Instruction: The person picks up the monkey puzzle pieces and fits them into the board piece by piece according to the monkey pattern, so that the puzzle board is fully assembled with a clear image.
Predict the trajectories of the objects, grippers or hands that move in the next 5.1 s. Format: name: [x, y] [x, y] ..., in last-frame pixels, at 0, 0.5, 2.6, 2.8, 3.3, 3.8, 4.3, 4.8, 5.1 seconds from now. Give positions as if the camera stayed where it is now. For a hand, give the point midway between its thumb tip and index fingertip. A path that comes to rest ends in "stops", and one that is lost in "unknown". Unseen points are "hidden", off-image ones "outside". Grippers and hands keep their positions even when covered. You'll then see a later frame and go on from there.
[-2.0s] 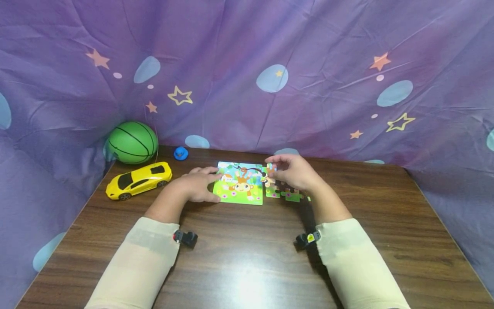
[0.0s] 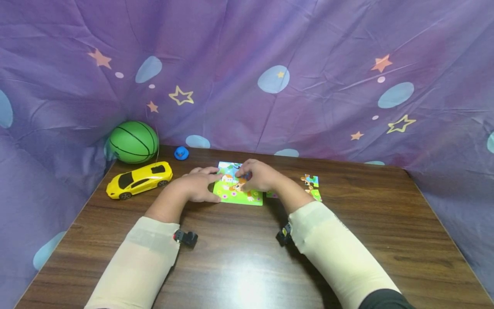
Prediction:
blue and green edge puzzle piece: [311, 181] [311, 181] [311, 177] [311, 176] [295, 174] [268, 181] [256, 179] stops
right hand: [246, 182] [245, 182] [316, 178] [317, 176] [302, 171] [276, 179] [265, 178] [261, 181] [261, 182]

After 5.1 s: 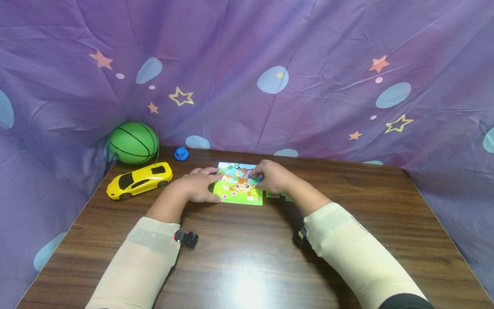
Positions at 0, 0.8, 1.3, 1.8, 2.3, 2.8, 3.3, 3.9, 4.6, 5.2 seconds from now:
green flowered corner puzzle piece: [272, 195] [272, 195] [272, 195] [272, 191] [272, 191] [272, 191] [273, 188] [251, 183] [224, 187] [222, 189]
right hand: [260, 182] [259, 182] [272, 180] [279, 187] [280, 189] [280, 188] [280, 187] [259, 178] [233, 181] [232, 189]

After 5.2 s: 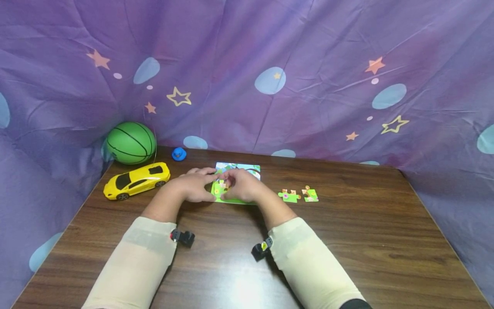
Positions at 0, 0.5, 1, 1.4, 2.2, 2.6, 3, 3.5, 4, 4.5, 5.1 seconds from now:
green flowered edge puzzle piece: [289, 197] [289, 197] [289, 197] [289, 197] [289, 197] [289, 197] [288, 196] [289, 196] [285, 195] [259, 191] [239, 190]
right hand: [229, 189] [229, 189] [231, 189] [233, 189] [257, 177] [289, 180] [294, 192] [294, 195] [291, 190] [266, 185] [245, 184]

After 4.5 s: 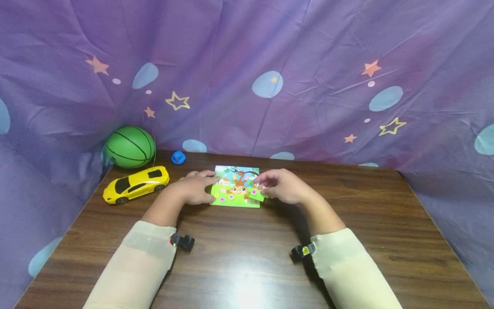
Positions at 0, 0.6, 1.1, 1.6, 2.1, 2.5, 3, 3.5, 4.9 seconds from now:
green flowered edge puzzle piece: [257, 193] [237, 192] [233, 195] [234, 197] stops
right hand: [265, 187] [244, 187] [245, 192] [245, 194] [244, 195] [244, 195] [244, 196] [243, 195] [311, 189]

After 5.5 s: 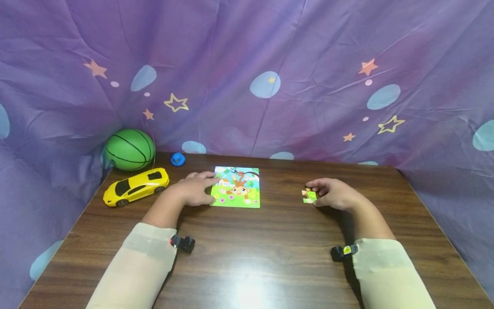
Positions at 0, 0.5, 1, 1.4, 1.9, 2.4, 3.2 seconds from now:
green and orange corner puzzle piece: [310, 197] [310, 195] [296, 191] [270, 190] [251, 184] [250, 195] [251, 198]
right hand: [315, 194] [315, 194] [303, 185] [277, 184] [259, 181] [258, 189] [258, 195]

